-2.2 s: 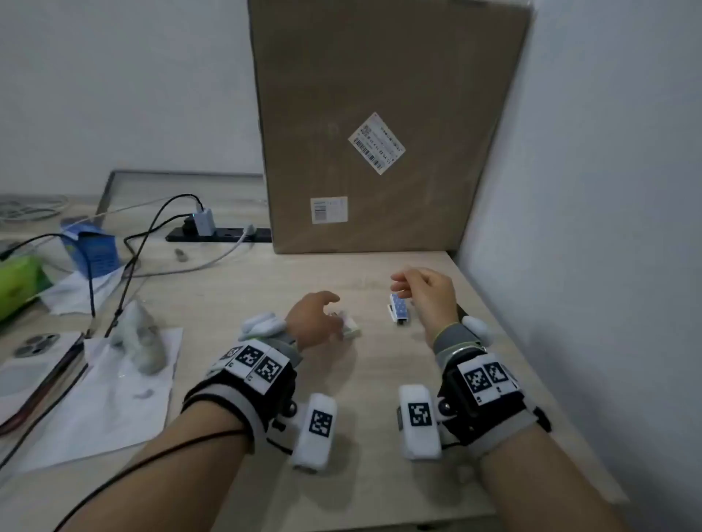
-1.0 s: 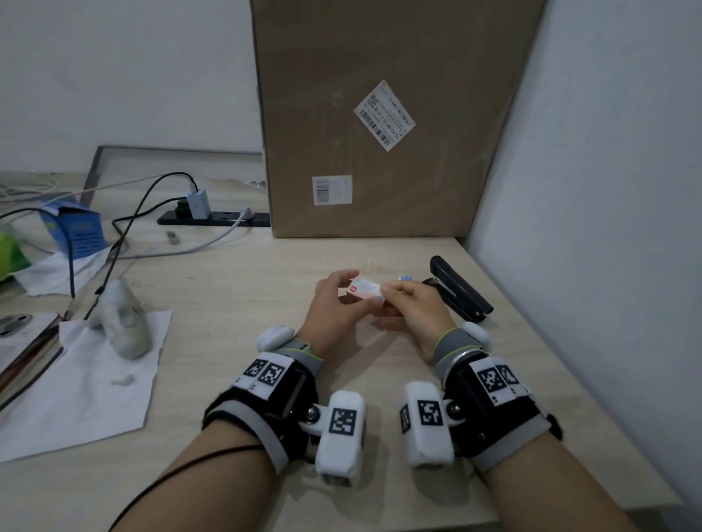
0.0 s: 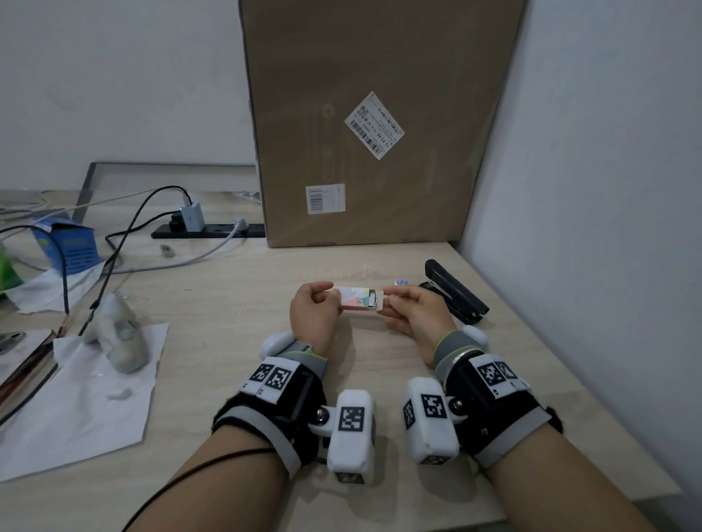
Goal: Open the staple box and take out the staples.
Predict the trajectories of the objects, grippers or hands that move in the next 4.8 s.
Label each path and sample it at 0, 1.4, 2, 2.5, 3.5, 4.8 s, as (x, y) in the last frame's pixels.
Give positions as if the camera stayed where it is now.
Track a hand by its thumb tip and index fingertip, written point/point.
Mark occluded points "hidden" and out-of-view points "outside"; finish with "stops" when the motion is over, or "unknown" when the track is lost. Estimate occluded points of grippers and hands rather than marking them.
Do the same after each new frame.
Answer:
small white staple box: (358, 298) (350, 290) (338, 294) stops
left hand: (336, 291)/(336, 284) (353, 289)/(354, 285) (361, 301)/(366, 302) (363, 296)/(346, 287) (361, 290)/(340, 277) (365, 290)/(345, 291)
right hand: (391, 298)/(381, 291) (388, 292)/(388, 285) (367, 299)/(366, 293) (365, 304)/(369, 290) (371, 297)/(376, 288) (363, 302)/(368, 294)

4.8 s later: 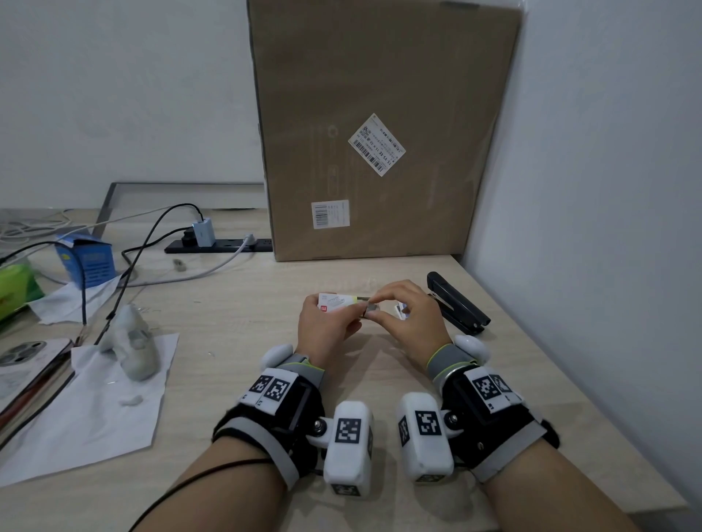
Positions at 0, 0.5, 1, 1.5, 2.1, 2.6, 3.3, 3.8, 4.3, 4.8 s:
small white staple box: (340, 303) (340, 304) (320, 301) (330, 302) (342, 305) (348, 304) (345, 304) (355, 304) (365, 292) (376, 298)
short strip of staples: (372, 308) (368, 319) (365, 330) (370, 347) stops
left hand: (367, 301)/(348, 302) (365, 305)/(353, 304) (338, 294)/(319, 298) (346, 298)/(331, 300) (356, 303)/(349, 305) (361, 301)/(359, 299) (363, 301)/(361, 298) (358, 295)/(367, 296) (339, 278)/(389, 291) (371, 298)/(376, 295)
right hand: (365, 312)/(370, 305) (367, 315)/(369, 310) (366, 321)/(365, 316) (377, 312)/(373, 306) (369, 316)/(371, 297) (382, 311)/(375, 295) (376, 302)/(378, 283) (377, 300)/(380, 295) (356, 315)/(368, 275) (357, 315)/(373, 282)

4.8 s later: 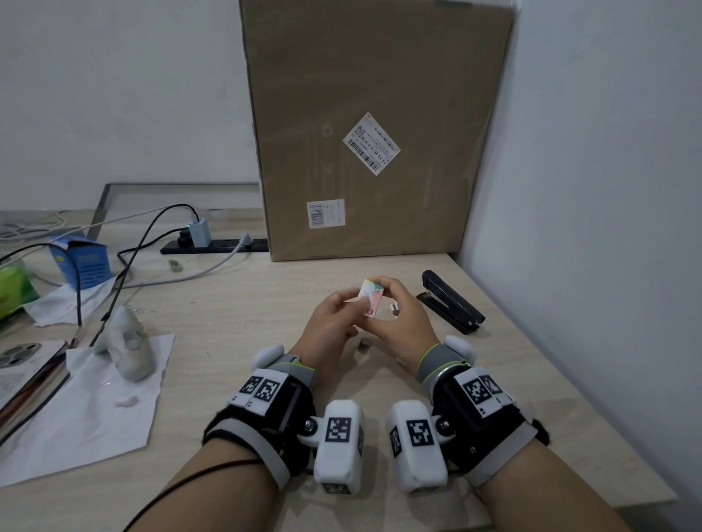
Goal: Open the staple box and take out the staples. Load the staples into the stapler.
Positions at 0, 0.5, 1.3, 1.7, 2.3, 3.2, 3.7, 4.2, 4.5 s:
small white staple box: (371, 297) (327, 313) hidden hidden hidden hidden hidden hidden hidden
blue and white mini stapler: (395, 308) (400, 303) (367, 299) (372, 300) (390, 303) (335, 295) (339, 294) (355, 297) (358, 299)
short strip of staples: hidden hidden hidden hidden hidden hidden (369, 320) (361, 306) (361, 310)
left hand: (366, 297)/(371, 294) (328, 310)/(319, 310) (361, 306)/(359, 305) (368, 307)/(366, 308) (363, 300)/(367, 297) (334, 300)/(346, 303) (334, 298)/(348, 299) (358, 305)/(372, 299) (362, 311)/(377, 302)
right hand: (352, 314)/(368, 281) (398, 307)/(415, 289) (359, 307)/(363, 291) (369, 294)/(380, 311) (430, 278)/(405, 290) (357, 345)/(363, 338) (366, 318)/(370, 317) (366, 309)/(361, 297) (367, 312)/(361, 301)

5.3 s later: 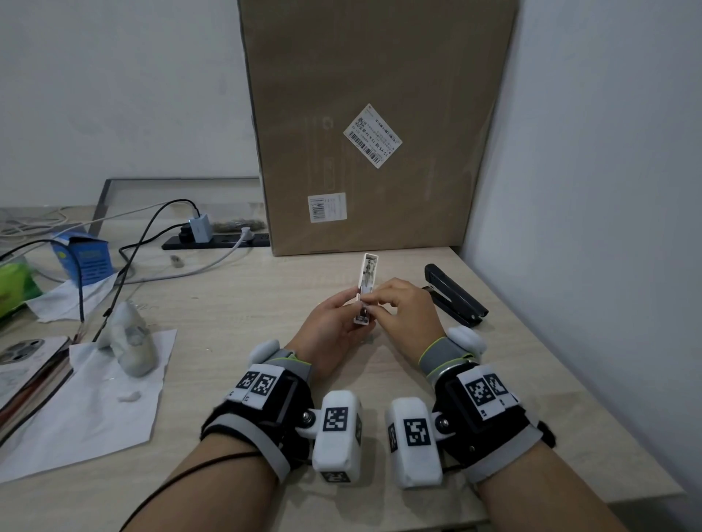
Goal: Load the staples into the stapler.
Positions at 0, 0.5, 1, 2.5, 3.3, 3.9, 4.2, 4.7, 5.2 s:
blue and white mini stapler: (366, 287) (366, 288) (359, 289) (364, 285) (365, 292) (374, 302) (365, 314) (363, 316) (358, 311)
left hand: (365, 306)/(375, 291) (363, 302)/(374, 290) (362, 301)/(373, 292) (360, 304)/(366, 288) (364, 306)/(372, 295) (363, 312)/(380, 308) (361, 295)/(377, 302) (356, 312)/(374, 314) (354, 298)/(374, 309)
right hand: (366, 306)/(359, 298) (368, 306)/(364, 276) (365, 305)/(361, 280) (366, 307)/(364, 275) (399, 278)/(400, 262) (393, 279)/(383, 271) (374, 296)/(365, 292) (372, 296)/(363, 296) (368, 309)/(357, 298)

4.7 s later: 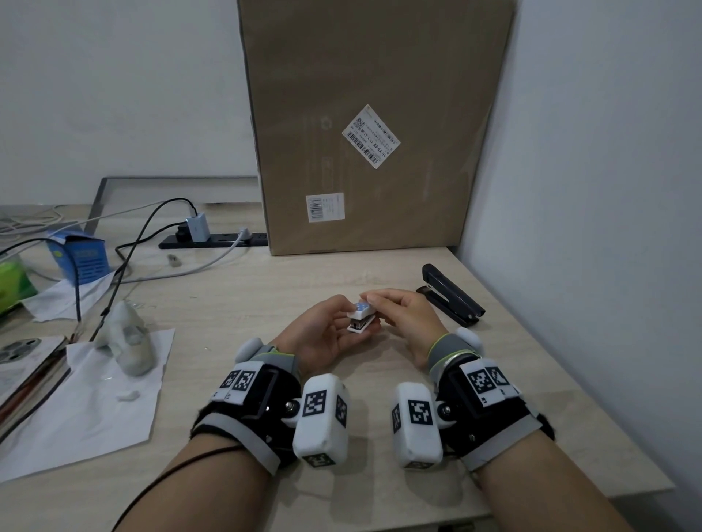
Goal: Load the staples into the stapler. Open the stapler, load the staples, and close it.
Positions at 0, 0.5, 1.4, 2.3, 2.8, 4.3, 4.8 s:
blue and white mini stapler: (362, 316) (357, 309) (414, 300) stops
large black stapler: (452, 295) (452, 295) (439, 285) (390, 267) (372, 291) (408, 286) (392, 314)
left hand: (355, 311)/(373, 313) (353, 297)/(373, 308) (342, 298)/(350, 298) (349, 291)/(341, 274) (352, 297)/(356, 290) (349, 286)/(350, 289) (381, 302)/(399, 317)
right hand: (370, 295)/(361, 295) (366, 308)/(356, 298) (410, 297)/(434, 292) (408, 279)/(410, 264) (372, 296)/(374, 276) (458, 269)/(438, 274) (435, 272)/(421, 280)

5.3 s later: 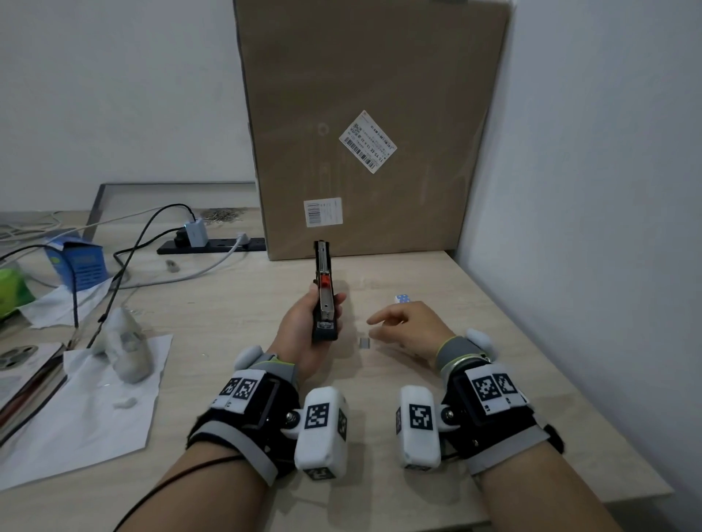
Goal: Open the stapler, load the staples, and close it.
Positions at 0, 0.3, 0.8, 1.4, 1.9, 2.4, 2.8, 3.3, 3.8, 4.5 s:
large black stapler: (325, 291) (334, 294) (332, 296) (337, 302) (346, 305) (357, 313) (363, 318) (365, 322) (366, 322) (362, 311)
short strip of staples: (364, 342) (364, 343) (372, 324) (381, 303) (365, 297) (352, 313) (351, 320) (351, 323) (349, 323) (347, 326)
left hand: (319, 283)/(337, 287) (327, 287)/(343, 291) (325, 289)/(343, 292) (330, 294)/(348, 297) (339, 296)/(359, 302) (349, 303)/(370, 311) (356, 307)/(377, 315) (358, 309)/(379, 319) (359, 309)/(380, 318) (356, 303)/(373, 311)
right hand: (368, 330)/(368, 321) (362, 349)/(360, 334) (368, 319)/(369, 313) (387, 293)/(384, 297) (371, 300)/(369, 291) (358, 309)/(356, 302) (356, 315)/(353, 307) (358, 316)/(350, 305) (357, 314)/(348, 303) (355, 316)/(347, 300)

